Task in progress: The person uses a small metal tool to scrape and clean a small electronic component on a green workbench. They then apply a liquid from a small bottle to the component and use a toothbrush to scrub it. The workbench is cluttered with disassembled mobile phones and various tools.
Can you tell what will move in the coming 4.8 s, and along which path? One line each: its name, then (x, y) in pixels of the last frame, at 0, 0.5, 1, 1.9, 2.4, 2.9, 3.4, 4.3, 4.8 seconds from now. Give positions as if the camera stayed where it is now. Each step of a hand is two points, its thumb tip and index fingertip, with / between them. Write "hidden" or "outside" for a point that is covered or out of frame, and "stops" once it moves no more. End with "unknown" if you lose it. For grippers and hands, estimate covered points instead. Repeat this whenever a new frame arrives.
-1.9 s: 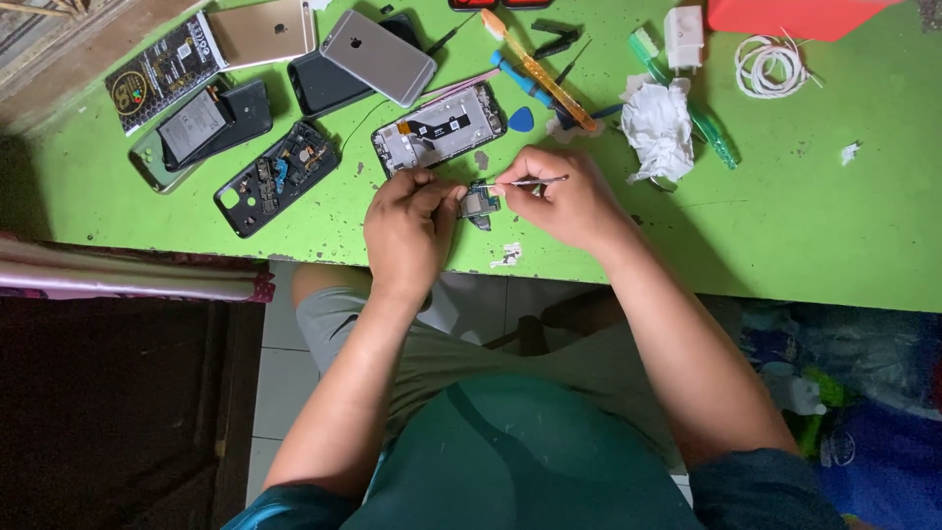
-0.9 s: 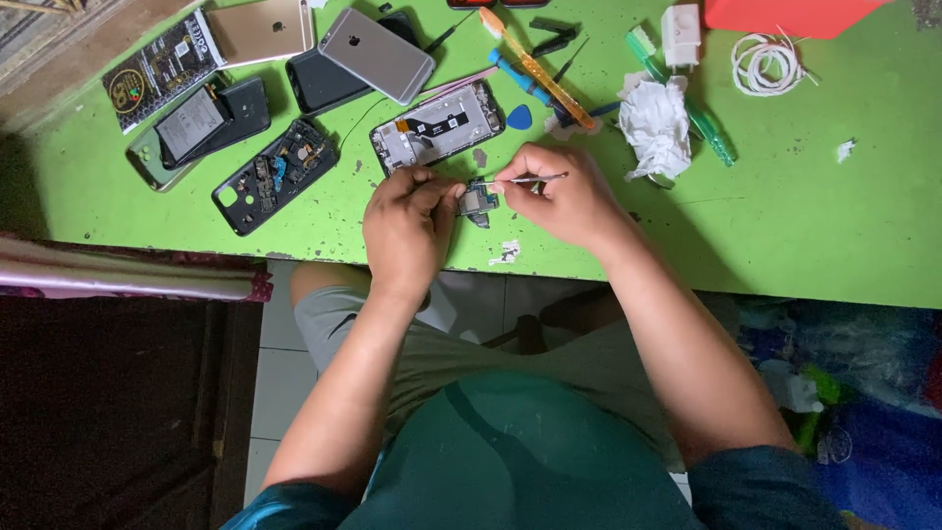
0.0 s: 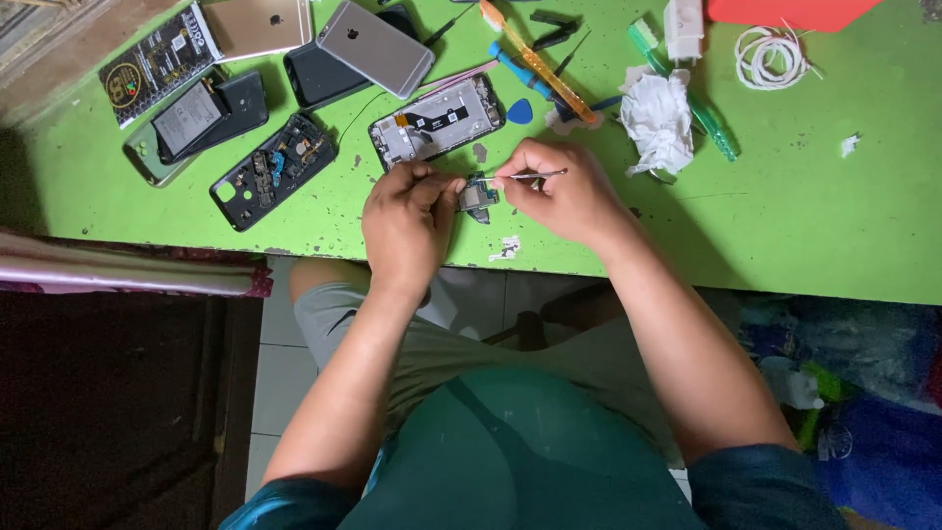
thin metal scraping tool: (521, 175) (521, 176) (521, 174) (526, 175) (523, 179) (522, 178) (523, 176) (519, 177) (544, 152)
left hand: (461, 177)/(454, 184) (459, 179)/(453, 183) (459, 178)/(451, 185) (462, 178)/(452, 189) (461, 180)/(450, 189) (459, 181)/(450, 188) (459, 181)/(450, 189) (460, 184)/(452, 189) (424, 179)/(427, 183)
right hand: (505, 184)/(499, 173) (505, 184)/(499, 173) (506, 184)/(500, 173) (507, 182)/(501, 171) (505, 186)/(499, 175) (504, 185)/(499, 174) (504, 182)/(497, 174) (504, 182)/(497, 174) (516, 160)/(524, 169)

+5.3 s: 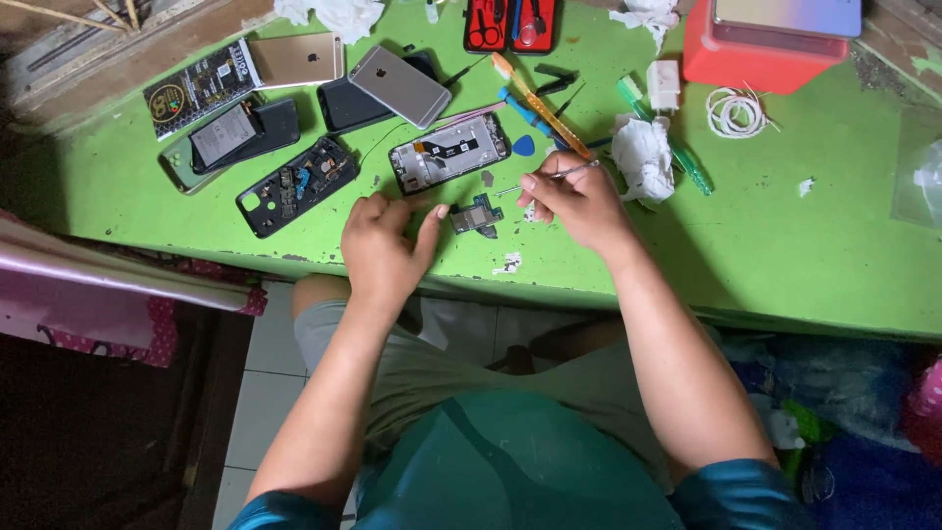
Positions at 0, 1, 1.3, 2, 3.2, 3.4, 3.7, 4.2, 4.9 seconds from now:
black elastic band: hidden hidden hidden hidden hidden (746, 111) (734, 102) (716, 119) (716, 119)
left hand: (439, 215)/(414, 222) (433, 276)/(433, 242) (470, 296)/(468, 300) (576, 204)/(611, 194) (488, 177)/(523, 184) (416, 176)/(457, 187) (437, 197)/(440, 200) (453, 215)/(448, 212) (419, 195)/(392, 161)
right hand: (524, 180)/(532, 192) (547, 209)/(560, 185) (478, 254)/(491, 280) (566, 266)/(564, 248) (704, 194)/(696, 186) (755, 123)/(747, 123) (690, 117)/(677, 122) (483, 33)/outside outside

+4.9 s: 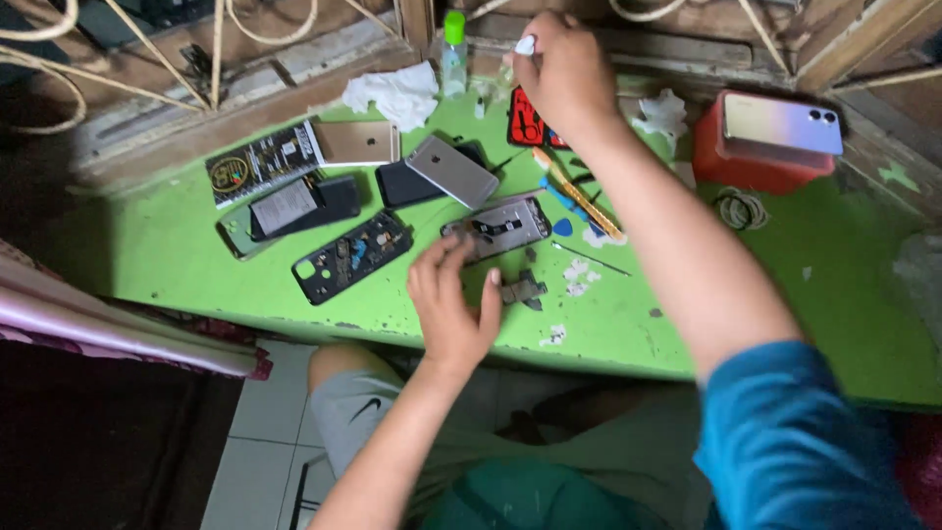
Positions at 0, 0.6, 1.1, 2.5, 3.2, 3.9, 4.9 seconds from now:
small clear glass bottle: (508, 74) (523, 289) (538, 317) (516, 299) (514, 295) stops
white dropper cap with pipette: (525, 46) (560, 262) (575, 292) (540, 279) (539, 270) (538, 265) (532, 270)
left hand: (492, 273)/(469, 240) (559, 280)/(554, 270) (575, 311)/(561, 317) (539, 288)/(534, 277) (539, 282)/(532, 275) (539, 285)/(527, 267) (536, 288)/(521, 275)
right hand: (513, 54)/(529, 54) (527, 273)/(573, 273) (561, 307)/(563, 292) (533, 297)/(556, 235) (523, 280)/(540, 243) (534, 285)/(548, 233) (527, 283)/(537, 246)

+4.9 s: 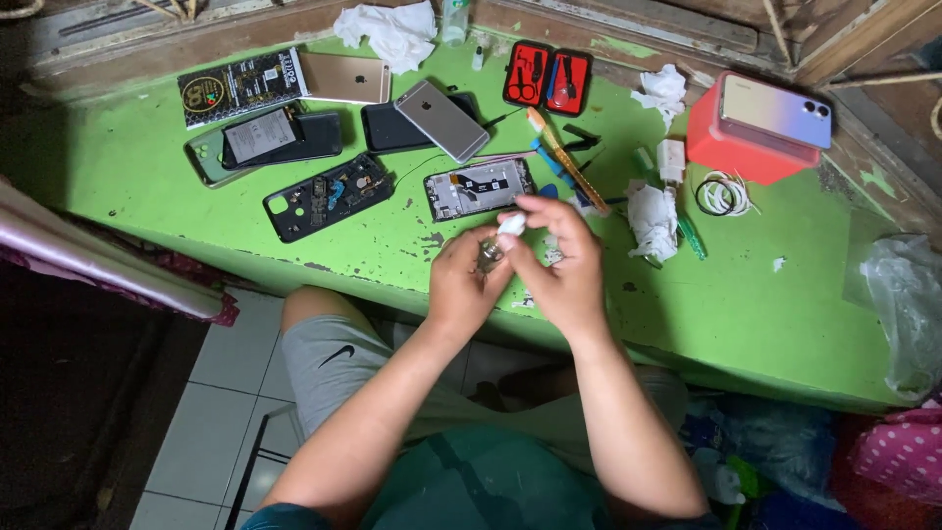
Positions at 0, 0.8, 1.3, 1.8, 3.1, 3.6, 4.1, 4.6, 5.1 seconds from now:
small clear glass bottle: (490, 252) (406, 215) (410, 220) (409, 223) (409, 224) (410, 225) (412, 226) (410, 227) (472, 263)
white dropper cap with pipette: (511, 225) (540, 200) (526, 197) (539, 197) (527, 196) (547, 208) (546, 217) (531, 203) (543, 195)
left hand: (514, 248)/(500, 233) (429, 206)/(420, 204) (435, 211)/(430, 209) (434, 214)/(427, 211) (435, 219)/(428, 216) (436, 219)/(431, 215) (438, 220)/(431, 217) (437, 220)/(430, 216) (491, 263)/(486, 262)
right hand: (504, 237)/(518, 199) (532, 212)/(547, 187) (520, 207)/(527, 184) (531, 207)/(543, 183) (521, 204)/(527, 179) (538, 218)/(549, 192) (537, 226)/(547, 205) (523, 212)/(531, 187) (537, 205)/(553, 171)

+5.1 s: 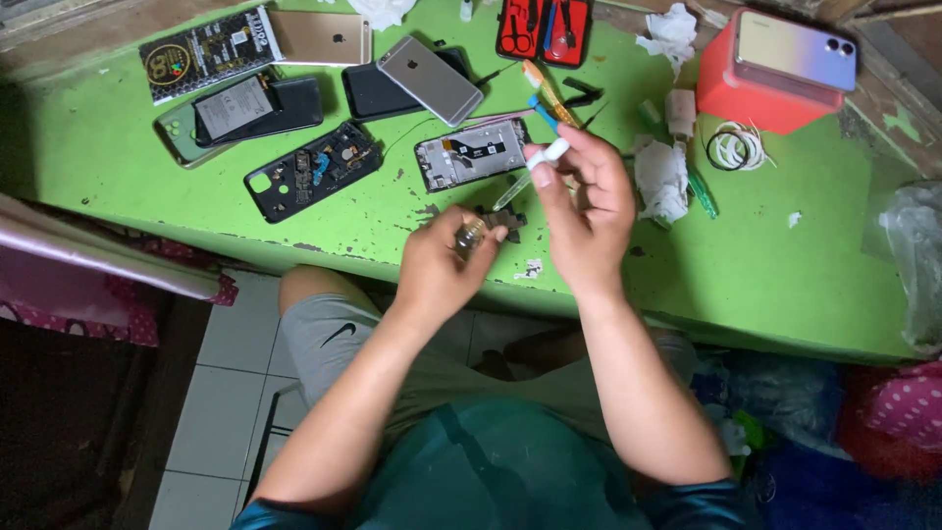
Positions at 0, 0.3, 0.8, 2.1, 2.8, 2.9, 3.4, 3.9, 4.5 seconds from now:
small clear glass bottle: (469, 237) (490, 244) (498, 295) (526, 323) outside outside outside outside outside
white dropper cap with pipette: (543, 159) (537, 186) (528, 291) (547, 320) outside outside hidden hidden outside
left hand: (491, 235)/(485, 235) (514, 244)/(500, 245) (506, 297)/(500, 285) (560, 353)/(543, 335) outside outside outside outside (467, 215)/(473, 195)
right hand: (537, 171)/(554, 132) (526, 202)/(542, 165) (504, 297)/(515, 290) (534, 338)/(551, 307) (598, 254)/(586, 241) (590, 257)/(581, 244) (596, 260)/(581, 259) (593, 227)/(580, 226) (581, 177)/(565, 140)

